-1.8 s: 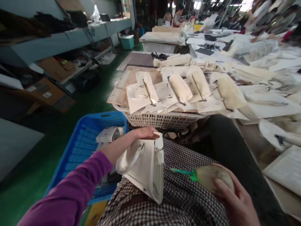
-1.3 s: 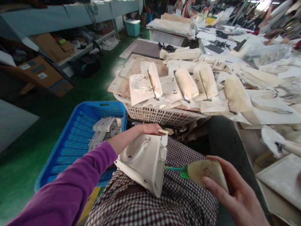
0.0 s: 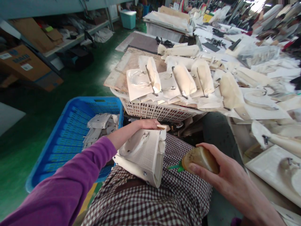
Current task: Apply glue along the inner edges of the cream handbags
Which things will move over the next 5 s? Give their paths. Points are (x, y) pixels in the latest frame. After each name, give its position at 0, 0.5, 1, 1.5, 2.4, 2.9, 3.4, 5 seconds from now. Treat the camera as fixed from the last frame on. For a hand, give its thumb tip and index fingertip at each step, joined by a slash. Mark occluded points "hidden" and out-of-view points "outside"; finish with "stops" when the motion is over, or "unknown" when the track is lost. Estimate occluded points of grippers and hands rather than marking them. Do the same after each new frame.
cream handbag: (143, 153) (143, 154) (144, 154) (145, 155) (145, 155) (146, 155) (145, 153) (145, 140)
glue bottle with green nozzle: (198, 161) (198, 163) (195, 159) (196, 173) (198, 166) (199, 165) (204, 172) hidden
left hand: (162, 131)/(158, 132) (163, 131)/(159, 132) (162, 133)/(158, 132) (164, 132)/(159, 133) (164, 133)/(158, 133) (161, 134)/(159, 134) (160, 132)/(157, 132) (156, 130)/(158, 131)
right hand: (191, 165)/(194, 151) (199, 166)/(202, 153) (195, 162)/(199, 151) (197, 174)/(196, 161) (199, 167)/(202, 157) (199, 166)/(203, 156) (206, 171)/(205, 161) unknown

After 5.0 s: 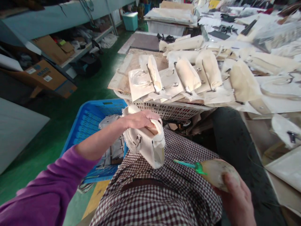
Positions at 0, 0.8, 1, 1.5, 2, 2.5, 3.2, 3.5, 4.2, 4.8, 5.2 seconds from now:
left hand: (157, 129)/(159, 130) (157, 126)/(158, 129) (156, 127)/(158, 129) (158, 125)/(160, 127) (158, 126)/(160, 128) (158, 127)/(161, 128) (160, 128)/(161, 130) (158, 132)/(160, 135) (155, 138)/(154, 145) (154, 137)/(155, 144) (153, 137)/(154, 143)

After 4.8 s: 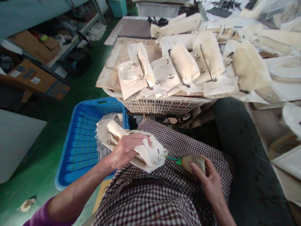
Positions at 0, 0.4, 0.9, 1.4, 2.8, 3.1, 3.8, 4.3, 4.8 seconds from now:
cream handbag: (134, 147) (132, 147) (133, 149) (132, 147) (132, 153) stops
glue bottle with green nozzle: (192, 164) (193, 163) (194, 163) (193, 162) (192, 169) (192, 172) (192, 175) (191, 186) (195, 177)
left hand: (148, 142)/(150, 148) (146, 142)/(148, 148) (145, 146)/(149, 151) (143, 142)/(147, 146) (144, 159)/(147, 159) (144, 157)/(147, 159) (148, 162)/(148, 163) (149, 158)/(150, 159) (150, 155)/(149, 159)
right hand: (193, 163)/(197, 157) (194, 163)/(200, 158) (194, 161)/(198, 157) (193, 163)/(199, 158) (194, 165)/(193, 166) (193, 168)/(191, 167) (192, 170)/(192, 170) (193, 180)/(191, 174) (195, 173)/(196, 170)

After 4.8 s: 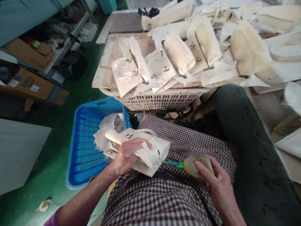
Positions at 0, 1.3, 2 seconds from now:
glue bottle with green nozzle: (197, 166) (193, 160) (191, 166)
right hand: (196, 163)/(198, 160) (194, 158)/(198, 154) (194, 162)/(191, 161)

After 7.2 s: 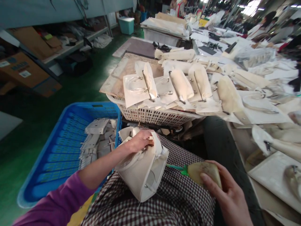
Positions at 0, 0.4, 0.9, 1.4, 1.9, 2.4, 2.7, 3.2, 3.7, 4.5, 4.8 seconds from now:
cream handbag: (142, 166) (143, 167) (145, 166) (145, 167) (145, 165) (146, 166) (146, 165) (146, 165) (141, 147) (113, 177) (114, 175)
glue bottle with green nozzle: (202, 174) (198, 170) (197, 177) (199, 172) (197, 191) (200, 196) (204, 183) (198, 187) (218, 181) (181, 176) (178, 169)
left hand: (157, 143)/(156, 145) (157, 144)/(157, 146) (160, 144)/(160, 146) (161, 145)/(162, 147) (160, 144)/(161, 146) (160, 144)/(160, 145) (160, 143)/(160, 145) (160, 143)/(160, 145) (146, 135)/(152, 131) (120, 178)/(118, 181) (123, 177)/(120, 179)
right hand: (203, 175)/(206, 164) (198, 168)/(203, 160) (195, 176)/(199, 165) (198, 174)/(203, 164) (198, 193)/(200, 178) (202, 192)/(201, 181) (204, 183)/(209, 174) (200, 188)/(201, 175) (222, 180)/(217, 176) (182, 176)/(186, 167) (178, 170)/(182, 160)

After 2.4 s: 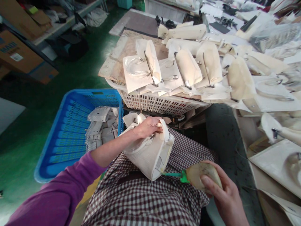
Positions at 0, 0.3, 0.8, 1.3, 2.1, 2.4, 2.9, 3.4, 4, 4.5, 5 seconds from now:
cream handbag: (149, 150) (149, 150) (149, 149) (144, 133) (117, 159) (118, 157) (118, 157) (119, 156) (119, 157) (114, 162) (114, 161)
glue bottle with green nozzle: (201, 177) (205, 166) (199, 170) (219, 165) (183, 160) (179, 154) (177, 158) (179, 159) (178, 159) (180, 157) (178, 159)
left hand: (163, 130)/(163, 131) (163, 129)/(162, 131) (163, 129)/(163, 131) (149, 121)/(156, 117) (124, 160)/(122, 163) (127, 159)/(124, 161) (126, 158)/(125, 161) (130, 158)/(127, 161) (128, 158)/(127, 162) (126, 175)/(123, 171) (119, 161)/(124, 167)
right hand: (204, 174)/(203, 165) (206, 166)/(210, 158) (201, 171)/(202, 160) (224, 164)/(218, 160) (184, 160)/(187, 152) (180, 154)/(184, 146) (178, 157)/(180, 149) (179, 161)/(182, 151) (178, 160)/(181, 151) (181, 157)/(185, 150) (178, 157)/(182, 153)

